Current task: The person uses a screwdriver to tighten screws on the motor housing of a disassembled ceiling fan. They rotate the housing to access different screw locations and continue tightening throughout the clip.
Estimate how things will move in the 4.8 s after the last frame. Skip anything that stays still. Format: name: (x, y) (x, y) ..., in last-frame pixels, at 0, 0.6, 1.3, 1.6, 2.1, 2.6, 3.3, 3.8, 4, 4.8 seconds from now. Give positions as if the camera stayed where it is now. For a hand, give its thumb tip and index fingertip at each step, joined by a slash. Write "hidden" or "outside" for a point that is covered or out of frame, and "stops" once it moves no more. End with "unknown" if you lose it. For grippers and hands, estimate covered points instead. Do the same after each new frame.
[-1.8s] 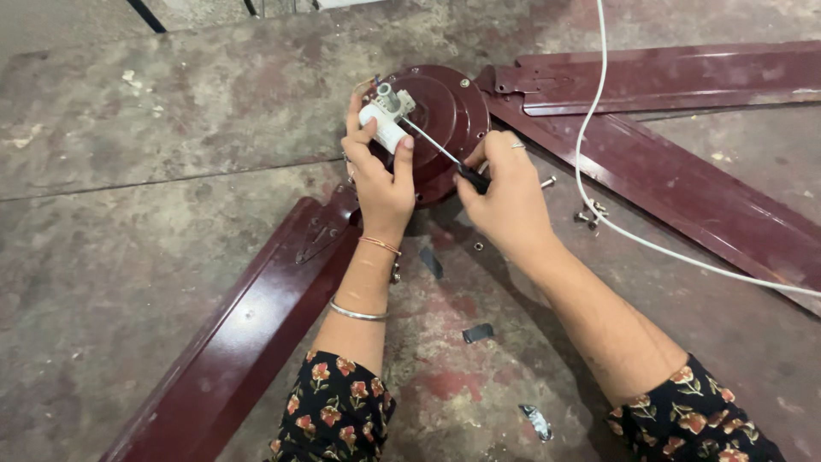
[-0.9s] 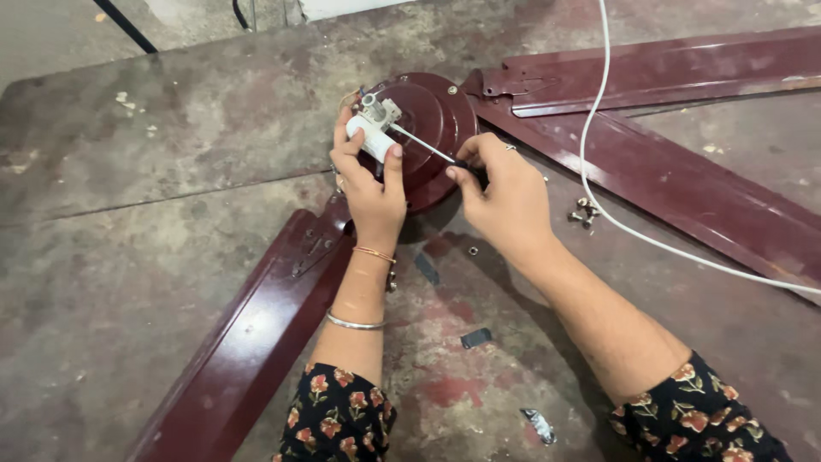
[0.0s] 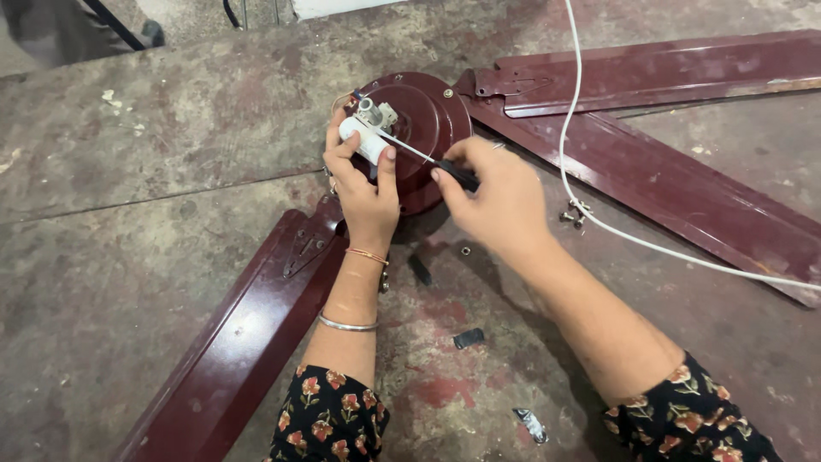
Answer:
right hand: (437, 173)/(452, 158) (453, 179)/(466, 167) (443, 172)/(458, 160) (443, 170)/(458, 161) (442, 167)/(447, 165) (441, 174)/(459, 165) (447, 165)/(452, 170) (441, 169)/(455, 167) (435, 164)/(448, 167) (445, 186)/(450, 169)

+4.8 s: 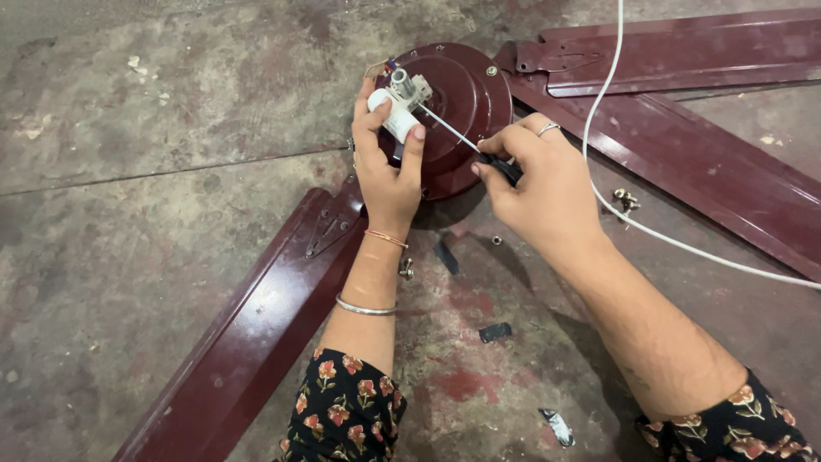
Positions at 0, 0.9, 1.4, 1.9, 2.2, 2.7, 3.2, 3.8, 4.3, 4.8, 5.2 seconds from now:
black-handled screwdriver: (476, 149) (474, 150) (468, 145) (483, 143) (485, 141) (535, 128) (550, 161) (564, 161) (565, 165) (546, 154) (545, 156)
left hand: (420, 125)/(387, 103) (421, 125)/(389, 102) (421, 125)/(389, 99) (423, 126)/(391, 101) (425, 129)/(378, 88) (417, 168)/(378, 132) (446, 226)/(412, 193) (475, 174)/(408, 175) (392, 172)/(375, 159) (451, 191)/(374, 183) (453, 187)/(388, 166)
right hand: (479, 167)/(486, 149) (473, 164)/(491, 146) (478, 144)/(479, 147) (480, 157)/(493, 142) (478, 151)/(492, 136) (528, 130)/(536, 135) (550, 172)/(549, 174) (562, 169)/(556, 172) (560, 186)/(560, 169) (542, 189)/(550, 147) (536, 196)/(542, 150)

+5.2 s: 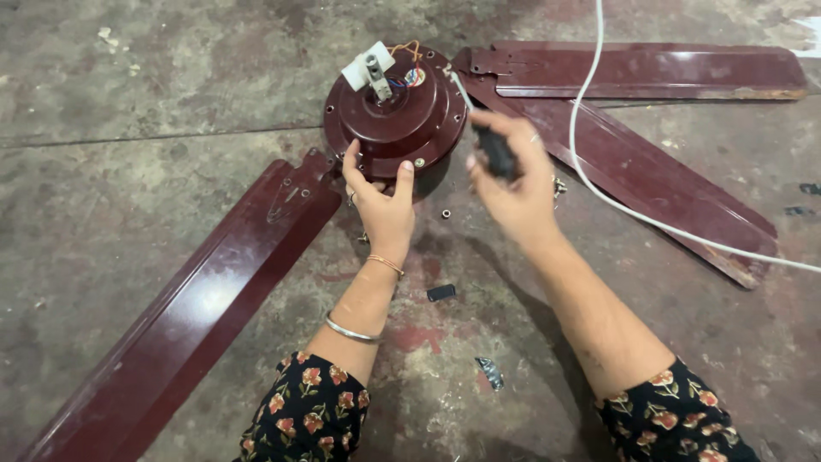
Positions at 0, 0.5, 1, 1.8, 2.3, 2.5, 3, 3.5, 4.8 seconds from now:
black-handled screwdriver: (480, 128) (462, 133) (463, 143) (466, 151) (466, 150) (466, 149) (459, 141) (439, 129) (448, 134)
right hand: (472, 162)/(477, 123) (454, 137)/(458, 127) (462, 156)/(459, 140) (480, 156)/(469, 148) (476, 156)/(468, 144) (477, 155)/(468, 140) (439, 131)/(461, 125) (421, 143)/(438, 83) (473, 112)/(470, 91)

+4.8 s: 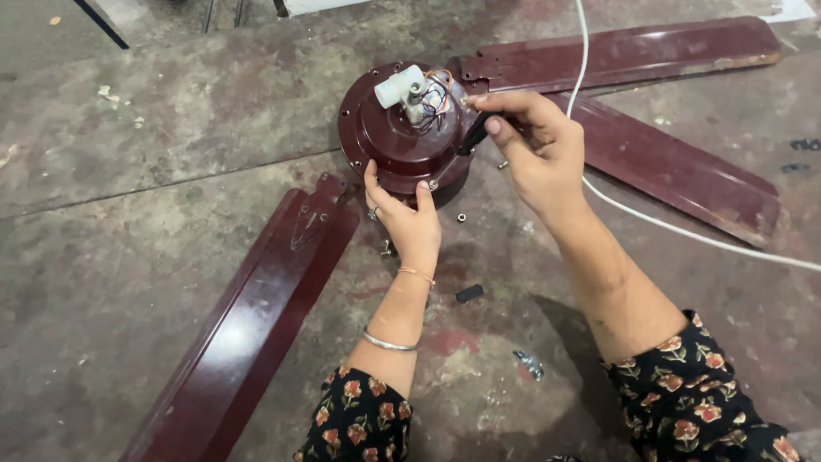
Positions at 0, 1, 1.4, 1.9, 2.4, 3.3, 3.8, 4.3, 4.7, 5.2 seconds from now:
black-handled screwdriver: (467, 144) (469, 139) (480, 133) (480, 129) (472, 132) (474, 129) (476, 135) (470, 135) (470, 143) (469, 142)
left hand: (423, 185)/(367, 162) (433, 186)/(371, 162) (442, 180)/(377, 157) (437, 183)/(369, 161) (436, 185)/(366, 163) (427, 183)/(365, 159) stops
right hand: (488, 121)/(483, 103) (467, 140)/(480, 112) (475, 134)/(474, 110) (495, 108)/(499, 73) (491, 113)/(501, 86) (499, 106)/(496, 84) (496, 106)/(498, 90) (493, 112)/(491, 90) (485, 114)/(506, 99) (488, 124)/(491, 106)

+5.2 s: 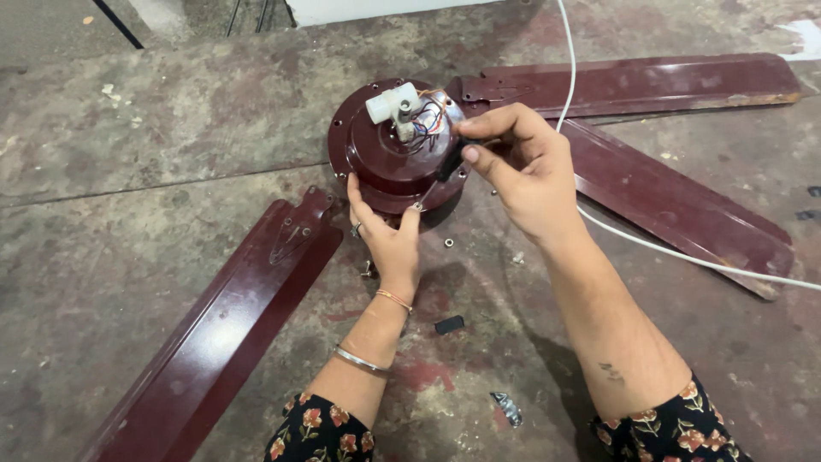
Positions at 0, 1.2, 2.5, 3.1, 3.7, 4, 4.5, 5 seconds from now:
right hand: (468, 150)/(471, 132) (458, 157)/(463, 129) (466, 138)/(476, 125) (449, 152)/(470, 121) (455, 155)/(460, 125) (459, 157)/(471, 124) (430, 183)/(460, 125) (441, 163)/(469, 120)

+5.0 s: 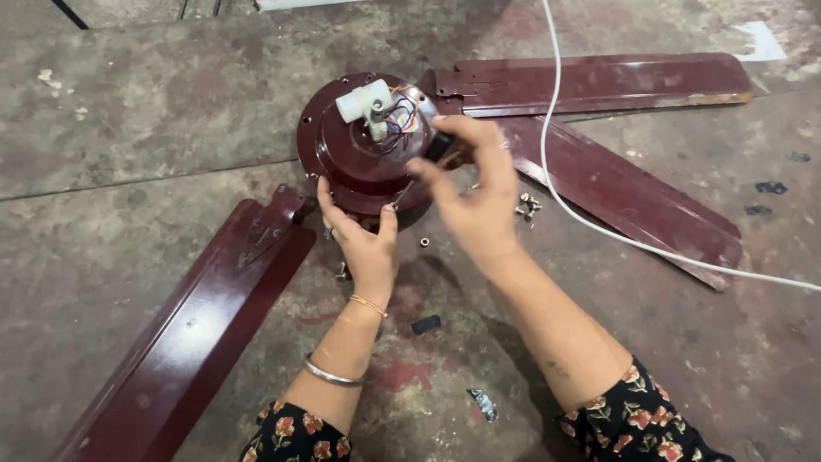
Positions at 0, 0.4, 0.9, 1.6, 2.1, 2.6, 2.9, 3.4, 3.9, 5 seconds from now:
black-handled screwdriver: (426, 162) (435, 167) (427, 171) (419, 171) (427, 173) (425, 168) (423, 170) (424, 167) (403, 183) (437, 292)
left hand: (390, 208)/(319, 180) (396, 212)/(318, 182) (377, 209)/(320, 182) (379, 208)/(311, 184) (381, 208)/(311, 191) (380, 208)/(310, 192) (382, 208)/(312, 191) (382, 210)/(310, 194) (383, 208)/(310, 190) (413, 211)/(403, 204)
right hand: (415, 165)/(443, 122) (439, 154)/(464, 119) (428, 161)/(455, 124) (421, 179)/(428, 132) (431, 156)/(438, 122) (440, 161)/(440, 106) (431, 163)/(443, 102) (448, 154)/(447, 122) (417, 190)/(413, 172) (415, 194)/(429, 175)

